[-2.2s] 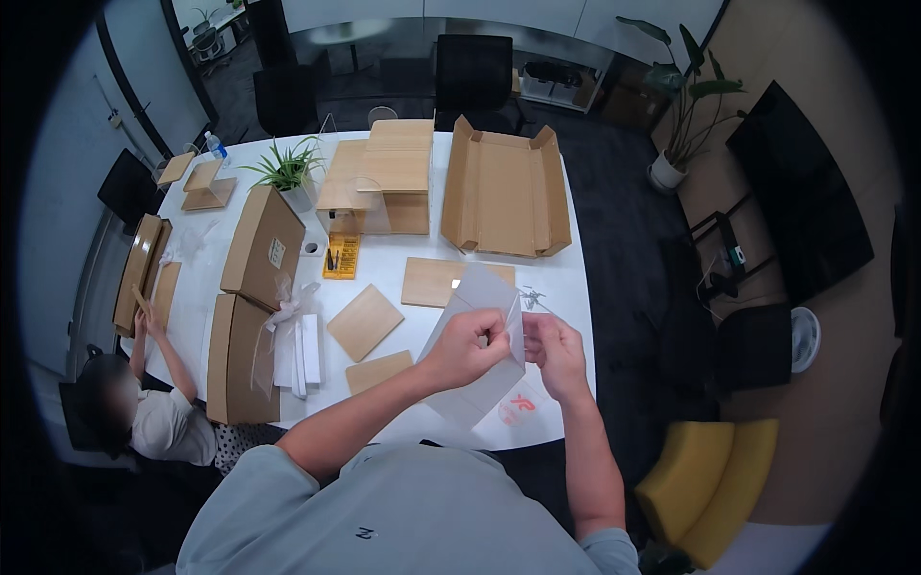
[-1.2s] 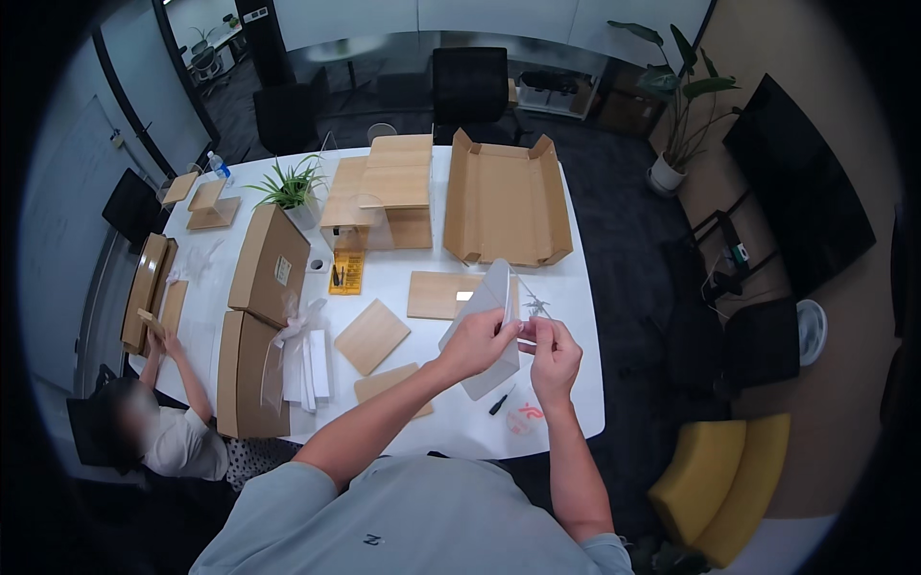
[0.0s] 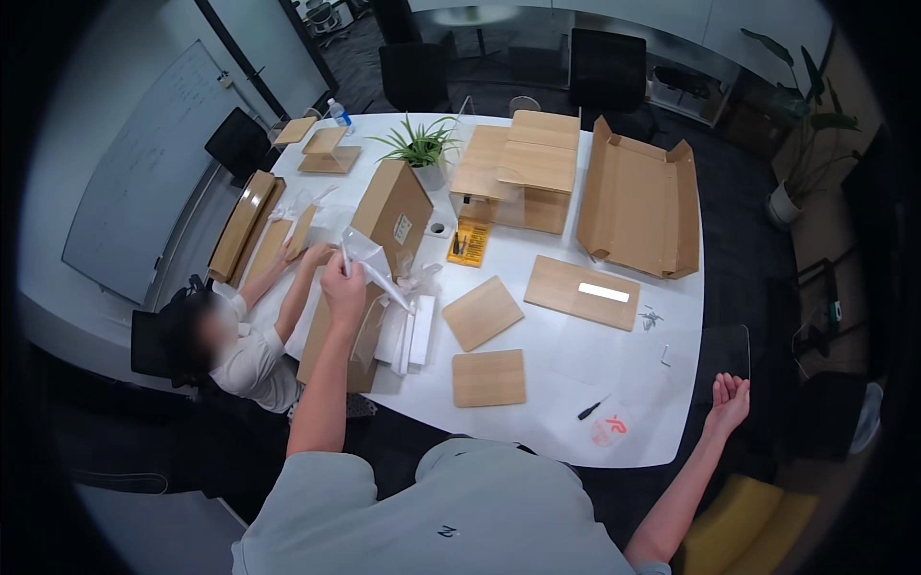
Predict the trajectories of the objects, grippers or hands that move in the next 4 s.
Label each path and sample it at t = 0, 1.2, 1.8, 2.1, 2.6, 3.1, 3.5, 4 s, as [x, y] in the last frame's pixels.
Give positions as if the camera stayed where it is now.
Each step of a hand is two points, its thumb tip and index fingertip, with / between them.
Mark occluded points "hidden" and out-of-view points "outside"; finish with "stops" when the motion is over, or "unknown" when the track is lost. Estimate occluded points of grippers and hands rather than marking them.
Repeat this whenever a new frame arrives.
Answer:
clear rectangular acrylic panel: [724, 368] [598, 344] [586, 342] [576, 341] [553, 343] [566, 311] [558, 292] [558, 292]
white protective film sheet: [368, 263] [411, 312] stops
left hand: [358, 263]/[358, 267] [438, 327]/[439, 324] [558, 357]/[547, 342] [557, 346]/[555, 346] [540, 318]/[542, 320] [572, 319]/[574, 320] [622, 397]/[616, 378] [629, 396]/[618, 384]
right hand: [749, 378]/[736, 375] [637, 294]/[630, 307] [614, 336]/[625, 336] [600, 355]/[605, 359] [621, 393]/[620, 393] [625, 432]/[637, 438] [622, 429]/[631, 437] [626, 415]/[623, 422]

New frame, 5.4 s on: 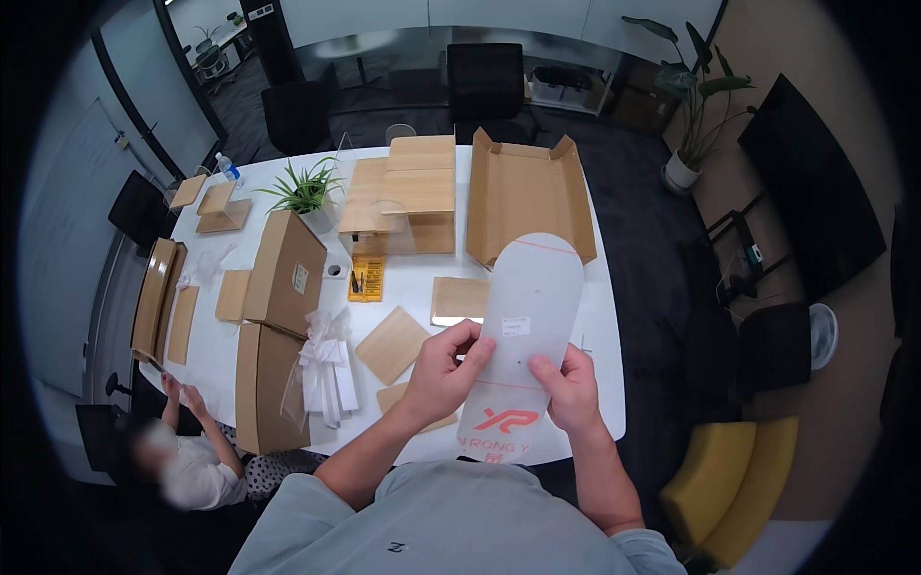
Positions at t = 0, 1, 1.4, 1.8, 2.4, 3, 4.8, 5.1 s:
oval acrylic panel with red logo: [521, 345] [513, 308] [505, 336] [521, 356] [535, 354] [548, 327] [553, 353] [544, 349]
thin transparent plastic film: hidden hidden hidden hidden hidden hidden [540, 332] [528, 347]
left hand: [491, 345]/[496, 345] [534, 334]/[519, 319] [474, 297]/[481, 295] [504, 325]/[508, 321] [505, 317]/[496, 320] [524, 313]/[523, 324] [518, 342]/[517, 350] [527, 344]/[525, 352]
right hand: [535, 358]/[521, 346] [525, 354]/[531, 321] [555, 334]/[541, 324] [529, 340]/[517, 336] [540, 363]/[534, 348] [577, 349]/[561, 314] [562, 339]/[559, 323] [562, 341]/[544, 327]

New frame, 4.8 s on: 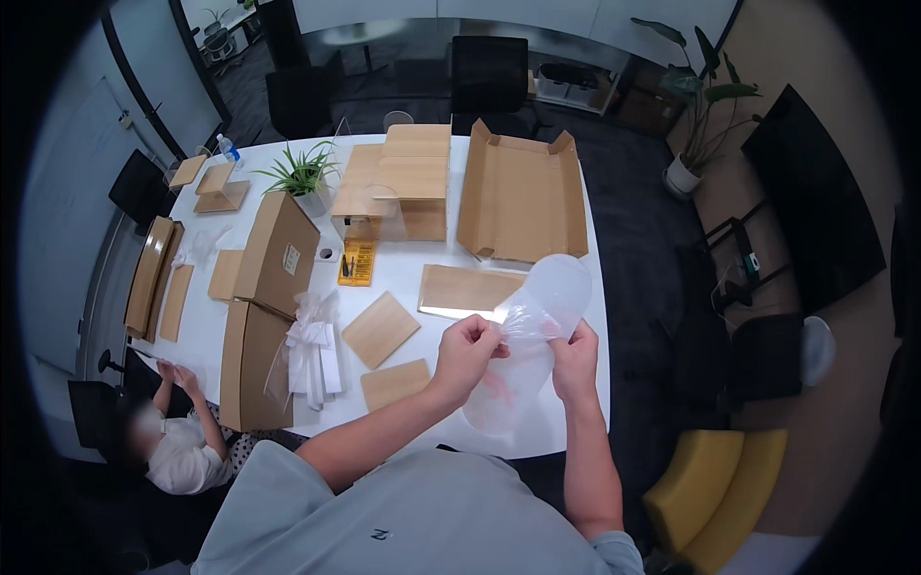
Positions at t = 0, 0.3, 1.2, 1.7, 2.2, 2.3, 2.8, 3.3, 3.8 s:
oval acrylic panel with red logo: [530, 342] [521, 337] [536, 356] [568, 353] [549, 331] [546, 329] [539, 325] [521, 327] [467, 337]
thin transparent plastic film: [521, 322] [509, 337] [414, 337] [300, 341] [311, 335] [312, 336] [315, 344] [320, 341] [321, 338]
left hand: [498, 330]/[497, 339] [507, 333]/[505, 341] [340, 317]/[340, 316] [275, 294]/[273, 293] [299, 303]/[298, 300] [301, 304]/[301, 301] [302, 307]/[302, 299] [302, 327]/[305, 318] [323, 312]/[314, 299]
right hand: [544, 330]/[541, 314] [543, 332]/[526, 318] [596, 353]/[588, 349] [621, 358]/[611, 351] [612, 333]/[601, 327] [611, 329]/[600, 323] [606, 324]/[595, 317] [580, 322]/[574, 316] [483, 362]/[471, 346]

